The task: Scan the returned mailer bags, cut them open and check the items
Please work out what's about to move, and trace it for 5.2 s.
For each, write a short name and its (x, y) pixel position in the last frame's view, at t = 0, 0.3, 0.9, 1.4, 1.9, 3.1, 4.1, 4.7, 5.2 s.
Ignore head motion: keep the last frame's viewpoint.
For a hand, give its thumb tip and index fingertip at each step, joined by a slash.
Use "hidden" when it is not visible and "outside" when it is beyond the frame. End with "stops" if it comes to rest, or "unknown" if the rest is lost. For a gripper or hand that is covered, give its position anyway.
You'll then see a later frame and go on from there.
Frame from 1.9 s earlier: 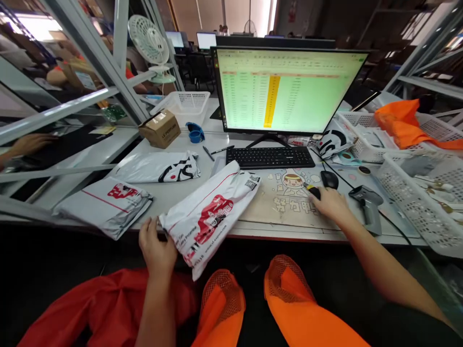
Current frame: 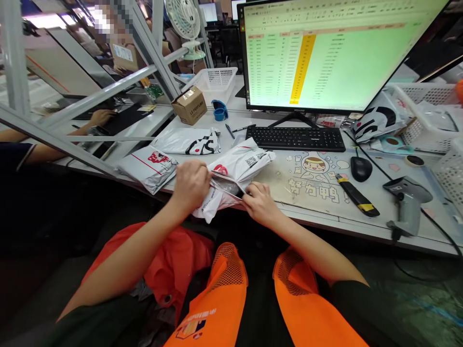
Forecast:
white mailer bag with red and black print: (231, 175) (235, 173) (240, 176) (242, 179) (244, 181) (238, 173) (238, 179) (238, 191) (239, 188)
white bubble wrap: hidden (235, 182) (242, 191) (232, 192) (235, 190) (250, 164) (239, 191) (247, 195) (244, 199)
left hand: (209, 170)/(205, 175) (201, 162)/(197, 163) (234, 195)/(233, 198) (209, 183)/(216, 177) (225, 193)/(225, 182) (238, 212)/(240, 181) (221, 212)/(230, 186) (198, 176)/(204, 177) (234, 206)/(227, 175)
right hand: (242, 201)/(247, 202) (262, 201)/(263, 202) (250, 195)/(251, 196) (257, 209)/(261, 213) (251, 223)/(248, 223) (250, 136)/(245, 135) (249, 195)/(245, 192) (260, 202)/(269, 208) (253, 203)/(251, 196)

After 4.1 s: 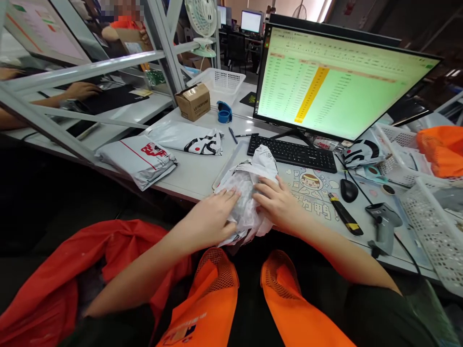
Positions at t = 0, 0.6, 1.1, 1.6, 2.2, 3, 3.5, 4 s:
white mailer bag with red and black print: (248, 188) (244, 200) (243, 196) (241, 193) (238, 196) (242, 203) (248, 209) (248, 209)
white bubble wrap: (246, 200) (251, 205) (245, 208) (241, 205) (245, 210) (247, 188) (220, 184) (220, 173)
left hand: (228, 221)/(239, 194) (203, 178)/(207, 180) (237, 214)/(232, 182) (240, 195)/(227, 176) (213, 191)/(207, 199) (233, 169)/(225, 173) unknown
right hand: (258, 206)/(253, 202) (267, 214)/(274, 221) (255, 213)/(253, 206) (249, 209)/(238, 197) (258, 193)/(255, 196) (230, 236)/(235, 222) (241, 219)/(240, 206) (223, 210)/(220, 181)

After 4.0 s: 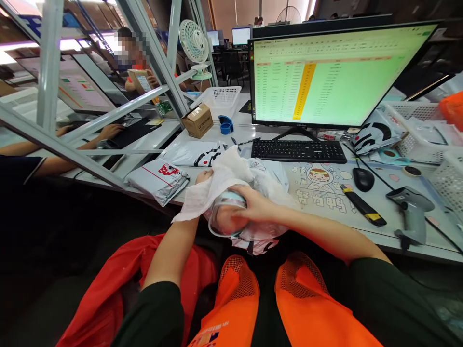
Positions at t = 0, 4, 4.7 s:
clear zip pouch with light blue trim: (228, 214) (334, 265) (311, 272)
pair of beige bra pads: (227, 219) (334, 266) (311, 274)
left hand: (215, 169)/(216, 175) (306, 263)/(305, 232) (304, 290)/(301, 250)
right hand: (232, 214)/(225, 188) (411, 313)/(372, 274) (331, 279)/(328, 264)

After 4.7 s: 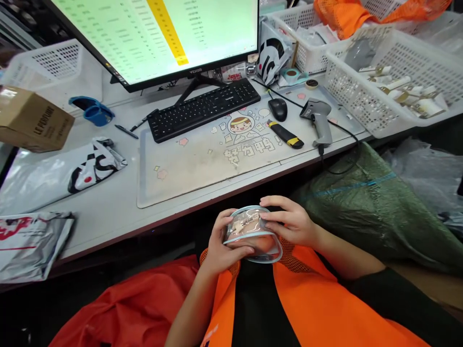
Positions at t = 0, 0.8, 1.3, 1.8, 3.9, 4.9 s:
clear zip pouch with light blue trim: (252, 233) (258, 238) (262, 233) (247, 222) (236, 237) hidden
pair of beige bra pads: (252, 236) (256, 239) (260, 232) (245, 221) (230, 232) (190, 143)
left hand: (254, 252)/(235, 219) (255, 236)/(238, 210) (258, 235)/(249, 205) (243, 216)/(238, 206) (197, 232)/(219, 214) unknown
right hand: (271, 226)/(261, 217) (261, 227)/(253, 212) (261, 226)/(254, 202) (259, 232)/(249, 224) (240, 209)/(240, 206) (207, 139)/(214, 143)

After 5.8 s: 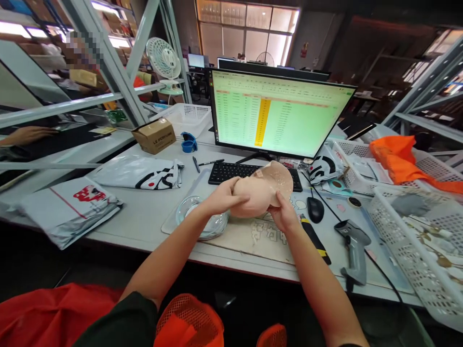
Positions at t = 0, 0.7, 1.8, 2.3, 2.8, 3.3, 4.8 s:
clear zip pouch with light blue trim: (200, 218) (200, 218) (200, 218) (213, 222) (210, 216) (224, 219) (235, 213)
pair of beige bra pads: (260, 191) (248, 187) (248, 203) (260, 194) (250, 207) (240, 227) (230, 215)
left hand: (251, 199)/(246, 188) (217, 170)/(230, 171) (242, 187)/(240, 178) (218, 239)/(218, 204) (206, 223)/(204, 204) (220, 228)/(217, 206) (217, 224)/(208, 201)
right hand: (277, 190)/(269, 186) (274, 190)/(272, 190) (237, 221)/(242, 189) (263, 199)/(267, 189) (254, 208)/(254, 202) (242, 224)/(242, 218) (238, 221)/(234, 213)

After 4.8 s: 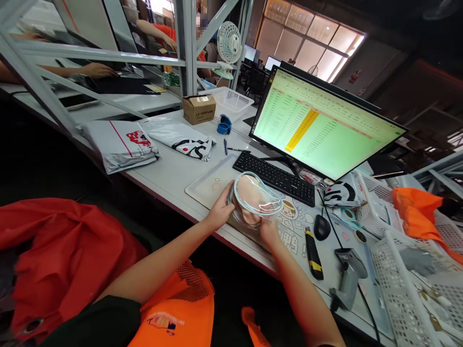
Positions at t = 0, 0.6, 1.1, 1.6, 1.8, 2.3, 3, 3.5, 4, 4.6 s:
clear zip pouch with light blue trim: (255, 200) (245, 207) (247, 225) (250, 225) (245, 224) (248, 225) (241, 229) (238, 229) (199, 300) (192, 328)
pair of beige bra pads: (251, 200) (244, 206) (249, 222) (251, 221) (247, 221) (246, 222) (238, 228) (237, 226) (193, 298) (188, 325)
left hand: (238, 203)/(234, 181) (229, 204)/(229, 187) (249, 222)/(252, 215) (244, 244)/(245, 223) (235, 237)/(237, 214) (237, 238)/(232, 209) (234, 259)/(227, 218) (229, 246)/(216, 216) (189, 269)/(219, 240) (203, 298)/(221, 279)
right hand: (260, 206)/(255, 199) (243, 210)/(245, 210) (251, 241)/(257, 224) (252, 240)/(254, 227) (248, 244)/(247, 228) (261, 238)/(259, 227) (250, 243)/(252, 227) (247, 251)/(249, 234) (219, 346)/(213, 306) (209, 293)/(215, 297)

